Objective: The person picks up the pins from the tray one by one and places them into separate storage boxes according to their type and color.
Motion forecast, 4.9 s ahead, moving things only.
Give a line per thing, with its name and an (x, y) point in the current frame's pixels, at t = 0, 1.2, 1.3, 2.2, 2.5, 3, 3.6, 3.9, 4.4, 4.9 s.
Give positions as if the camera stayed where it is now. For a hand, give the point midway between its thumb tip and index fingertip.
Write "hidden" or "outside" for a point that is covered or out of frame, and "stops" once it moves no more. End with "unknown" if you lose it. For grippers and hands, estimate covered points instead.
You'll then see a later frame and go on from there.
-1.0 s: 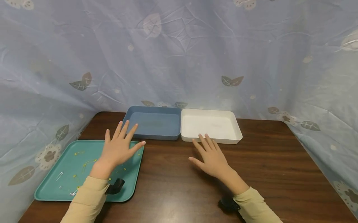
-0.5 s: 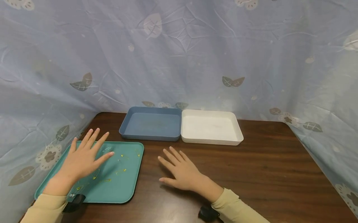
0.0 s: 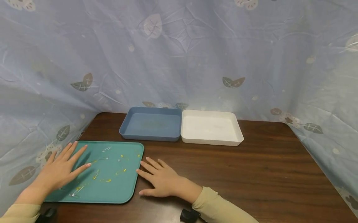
teal tray: (91, 172) (107, 173) (110, 174) (149, 176) (160, 175) (176, 174) (190, 172) (193, 171) stops
left hand: (89, 154) (91, 162) (92, 162) (119, 170) (128, 171) (141, 172) (153, 171) unknown
right hand: (137, 180) (150, 186) (153, 186) (190, 187) (201, 185) (217, 183) (230, 180) (233, 179) (232, 175) (230, 167)

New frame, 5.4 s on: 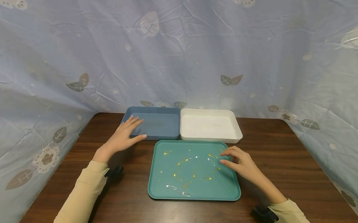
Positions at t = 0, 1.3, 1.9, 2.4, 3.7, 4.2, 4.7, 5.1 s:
silver safety pin: (211, 162) (209, 162) (209, 163) (209, 162) (181, 136) (172, 123) (168, 113) (168, 111)
right hand: (220, 158) (212, 163) (213, 164) (212, 163) (185, 137) (175, 125) (171, 117) (171, 116)

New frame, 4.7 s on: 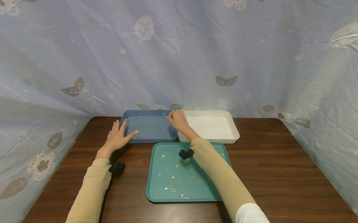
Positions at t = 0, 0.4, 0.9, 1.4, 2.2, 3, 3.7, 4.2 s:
silver safety pin: (165, 115) (164, 113) (162, 124) stops
right hand: (168, 118) (168, 117) (167, 115) (173, 116) (189, 126) (191, 148) (193, 158) (194, 159)

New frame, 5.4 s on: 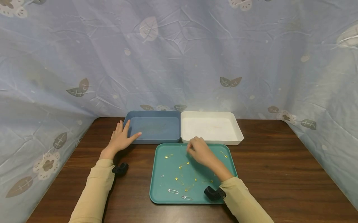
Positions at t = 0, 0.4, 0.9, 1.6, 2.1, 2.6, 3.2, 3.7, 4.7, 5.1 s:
silver safety pin: (185, 151) (178, 141) (175, 131) (173, 117) (172, 114) (172, 126) stops
right hand: (187, 150) (182, 142) (177, 131) (176, 119) (175, 116) (174, 114) (177, 115) (182, 122) (192, 138) (194, 145)

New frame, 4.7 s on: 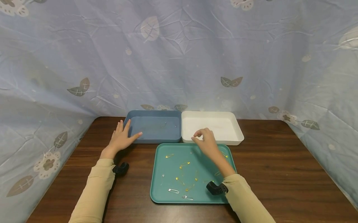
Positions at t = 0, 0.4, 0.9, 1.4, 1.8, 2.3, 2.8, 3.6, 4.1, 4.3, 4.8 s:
silver safety pin: (194, 152) (194, 152) (194, 152) (192, 154) (189, 154) (189, 153) (187, 152) (176, 143) (168, 132) (166, 129) (161, 121)
right hand: (192, 138) (194, 144) (194, 149) (195, 152) (194, 155) (194, 155) (192, 153) (182, 144) (173, 134) (170, 130) (165, 122)

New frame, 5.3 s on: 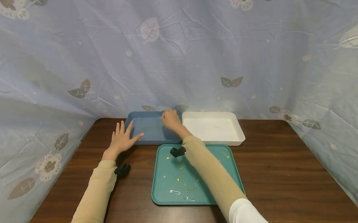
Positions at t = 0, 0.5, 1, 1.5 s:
silver safety pin: (158, 116) (156, 115) (157, 126) (157, 126)
right hand: (164, 119) (162, 118) (156, 120) (157, 120)

